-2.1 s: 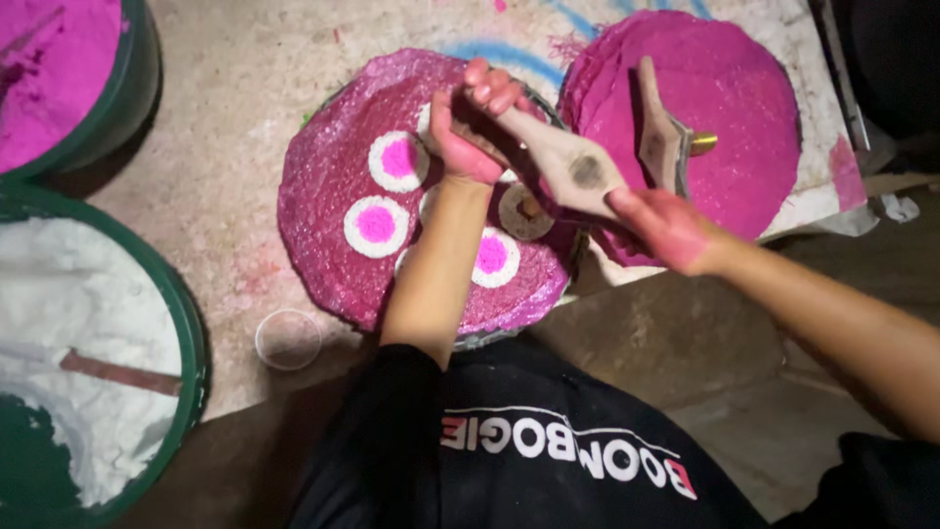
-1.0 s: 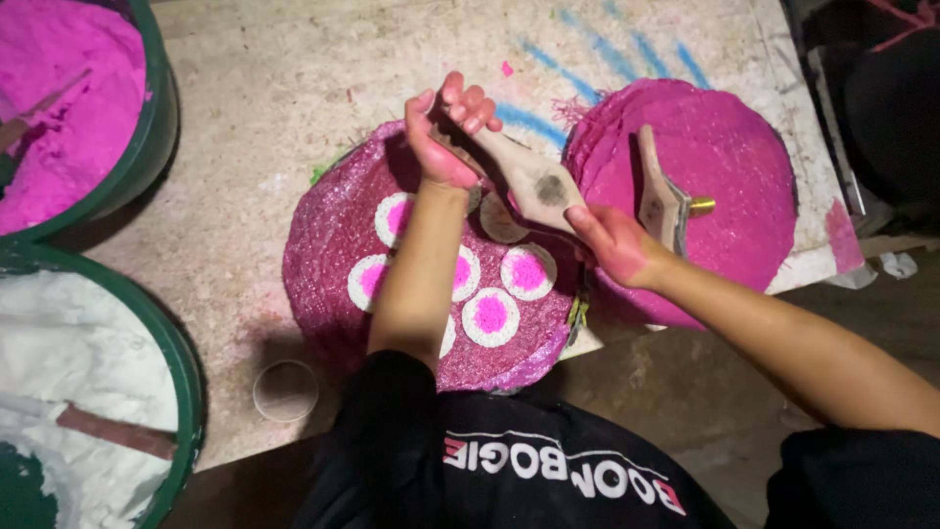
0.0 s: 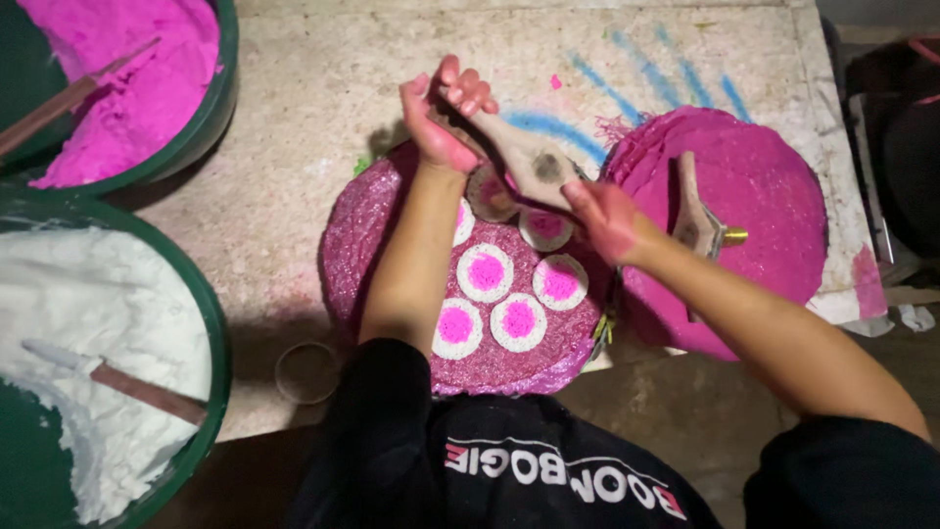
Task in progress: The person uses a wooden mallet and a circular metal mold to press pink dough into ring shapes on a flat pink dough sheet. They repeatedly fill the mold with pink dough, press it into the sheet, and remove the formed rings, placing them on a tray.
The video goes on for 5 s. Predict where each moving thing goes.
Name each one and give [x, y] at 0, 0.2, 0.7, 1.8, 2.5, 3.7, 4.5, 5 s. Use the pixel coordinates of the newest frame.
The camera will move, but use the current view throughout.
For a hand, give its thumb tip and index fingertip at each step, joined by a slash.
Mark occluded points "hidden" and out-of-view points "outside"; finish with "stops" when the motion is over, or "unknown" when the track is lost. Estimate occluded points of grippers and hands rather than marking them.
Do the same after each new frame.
wooden dough press with pink plunger: [532, 166] [521, 162] [372, 126] [246, 220] stops
dark pink sheet with eight white and pink dough rounds: [483, 272] [483, 272] [483, 272] [483, 272] [492, 275] [742, 44] [774, 46] [774, 46]
round tray with magenta sheets: [712, 231] [712, 231] [712, 231] [712, 231] [712, 231] [712, 231] [712, 231] [682, 225]
left hand: [422, 73]/[444, 85] [408, 56]/[439, 70] [255, 351]/[265, 327] [350, 315]/[354, 294] [386, 263]/[373, 259] outside [588, 134]/[571, 118] [552, 158]/[543, 133]
right hand: [571, 183]/[578, 220] [559, 182]/[555, 190] [384, 175]/[374, 197] [556, 205]/[559, 192] [601, 226]/[611, 219] outside [809, 208]/[852, 183] [773, 243]/[809, 241]

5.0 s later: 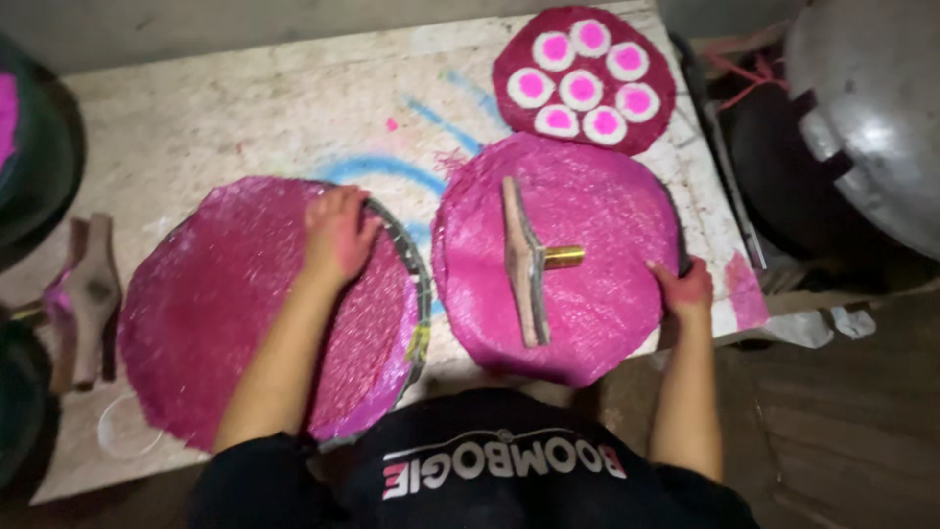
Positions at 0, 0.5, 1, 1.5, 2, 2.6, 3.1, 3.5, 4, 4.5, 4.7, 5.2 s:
wooden dough press with pink plunger: [76, 300] [76, 300] [76, 300] [76, 300] [76, 300] [76, 300] [76, 300] [76, 300] [76, 300] [76, 300] [76, 300] [110, 370]
wooden dough press with brass nozzle: [526, 260] [526, 260] [514, 267] [436, 102] [128, 134] [151, 166] stops
round woven tray with dark pink sheets: [275, 312] [275, 312] [281, 331] [336, 346] [334, 349] [350, 354] [486, 225] [562, 219] [467, 283] [395, 305] stops
round tray with magenta sheets: [560, 260] [552, 284] [567, 273] [508, 117] [224, 129] [217, 166] stops
thin white ring mold: [129, 426] [129, 426] [129, 426] [129, 426] [129, 426] [129, 426] [129, 426] [129, 426] [129, 426] [129, 426] [129, 426] [141, 474]
small blue bowl: hidden hidden hidden hidden hidden hidden [356, 338] [404, 303] hidden hidden hidden hidden
left hand: [381, 221]/[370, 200] [478, 275]/[456, 236] [210, 409]/[119, 422] [286, 450]/[264, 431] [268, 453]/[258, 419] [277, 460]/[271, 427] [318, 376]/[312, 358] [386, 331]/[366, 303] [326, 348]/[344, 333] [122, 471]/[48, 465] [84, 491]/[45, 476] [120, 480]/[108, 480]
right hand: [649, 264]/[687, 256] [655, 308]/[648, 297] [663, 330]/[648, 309] [603, 195]/[591, 165] [318, 128]/[309, 132] [363, 228]/[361, 224] [598, 191]/[599, 160] [684, 256]/[681, 231] [568, 258]/[568, 236] [232, 322]/[222, 322] [109, 357]/[106, 392] [148, 423]/[142, 399]

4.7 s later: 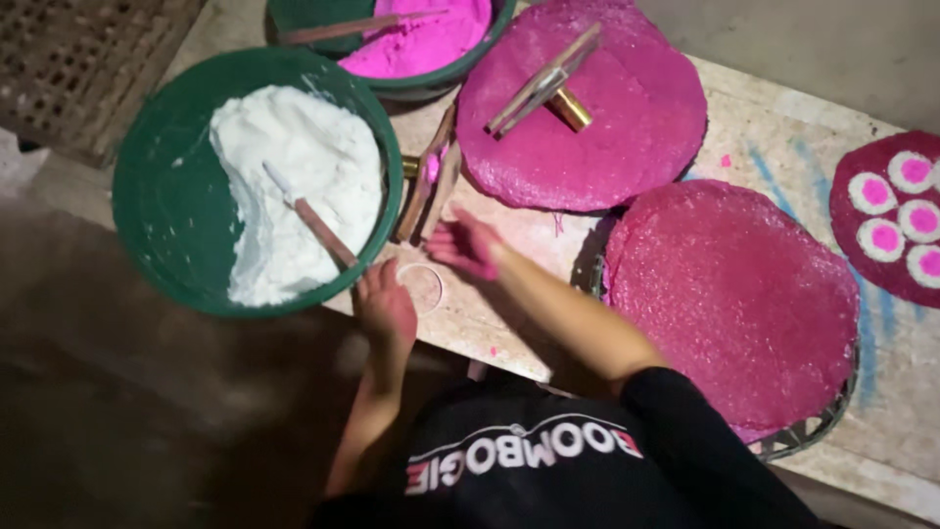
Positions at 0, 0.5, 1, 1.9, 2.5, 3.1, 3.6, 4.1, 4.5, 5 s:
wooden dough press with pink plunger: [433, 170] [465, 214] [919, 303] [647, 275] [658, 264] [740, 269] outside [753, 469] outside [384, 347]
thin white ring mold: [419, 287] [421, 297] [658, 289] [648, 295] [648, 295] [648, 295] [659, 267] [650, 249] stops
left hand: [397, 283]/[393, 257] [404, 292]/[396, 287] [637, 274]/[635, 266] [542, 193]/[570, 214] [559, 175]/[585, 203] [631, 220]/[641, 221] [664, 305]/[665, 218] [827, 509]/[851, 516] outside [345, 400]/[399, 373]
right hand: [451, 204]/[428, 227] [486, 265]/[479, 246] [848, 373]/[843, 348] [698, 285]/[701, 330] [702, 276]/[701, 279] [800, 284]/[797, 328] outside/[866, 403] outside/[888, 484] outside [471, 257]/[462, 249]

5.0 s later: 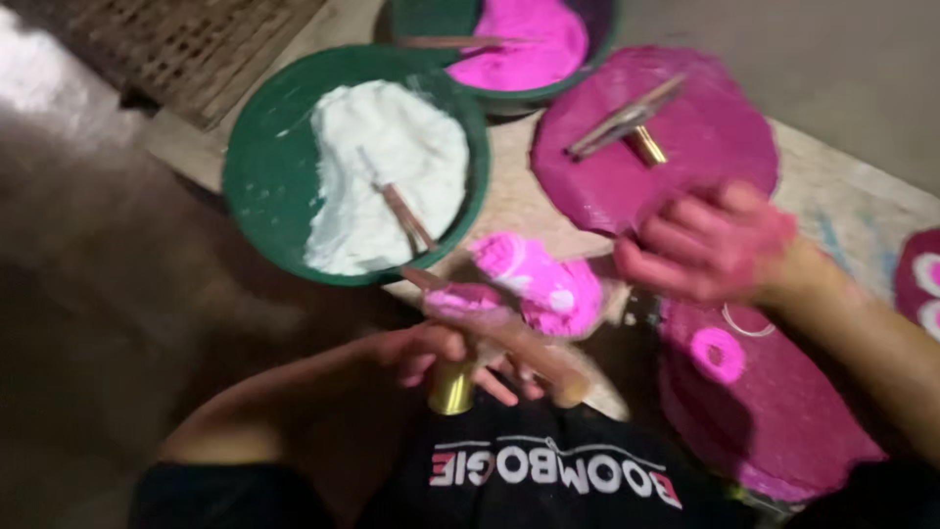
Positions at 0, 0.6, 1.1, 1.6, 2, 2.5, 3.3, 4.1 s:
wooden dough press with pink plunger: [492, 316] [307, 132] outside outside outside [441, 93] [445, 93] outside
wooden-handled knife with pink dough: [463, 41] [479, 30] outside [547, 19] [550, 46] [565, 141] [508, 134] [493, 171]
left hand: [464, 351]/[514, 341] [335, 167]/[338, 156] [363, 33]/[370, 25] [429, 17]/[430, 13] outside [463, 111]/[477, 76] [450, 89]/[419, 28] [392, 28]/outside
right hand: [617, 246]/[619, 235] [465, 33]/[470, 50] outside [520, 2]/outside [523, 9]/outside [486, 98]/[465, 72] [527, 143]/[504, 84] [516, 179]/[502, 151]

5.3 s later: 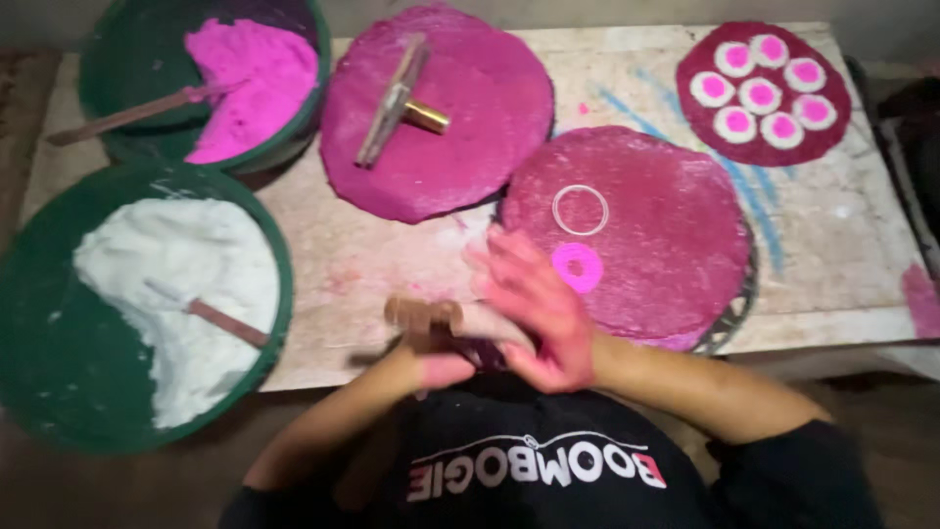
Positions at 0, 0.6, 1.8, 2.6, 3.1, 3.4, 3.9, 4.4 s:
wooden dough press with pink plunger: [470, 331] [745, 294] [613, 258] [568, 206] [581, 199] [567, 212] [714, 183] [771, 261]
thin white ring mold: [580, 210] [580, 210] [580, 210] [580, 210] [580, 210] [580, 210] [580, 210] [560, 258]
left hand: [513, 343]/[528, 305] [553, 207]/[538, 184] [526, 149]/[582, 143] [481, 142]/[492, 148] [498, 128]/[510, 137] [485, 143]/[496, 151] [566, 242]/[557, 179] [566, 278]/[570, 207]
right hand: [506, 338]/[488, 274] [705, 368]/[716, 326] [667, 313]/[610, 333] [607, 224]/[621, 282] [606, 216]/[613, 233] [597, 230]/[606, 266] [756, 212]/[723, 239] [824, 309]/[752, 273]

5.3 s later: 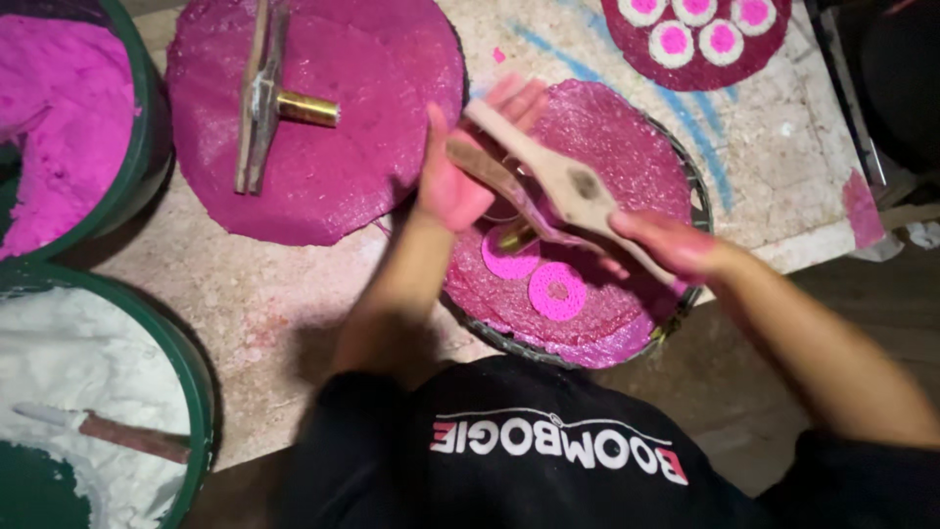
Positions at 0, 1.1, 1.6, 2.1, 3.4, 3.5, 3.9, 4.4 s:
wooden dough press with pink plunger: [561, 198] [498, 148] [560, 132] [696, 168] [669, 488] outside outside outside
thin white ring mold: [499, 188] [499, 188] [499, 188] [503, 185] [526, 128] stops
left hand: [429, 119]/[502, 102] [367, 87]/[402, 108] [430, 89]/[473, 95] [524, 208]/[482, 147] [634, 485]/[641, 451] outside/[621, 526] outside outside
right hand: [623, 213]/[607, 252] [531, 163]/[541, 161] [600, 135]/[617, 164] [738, 212]/[677, 216] [769, 527]/[767, 440] outside/[748, 497] outside/[550, 507] outside

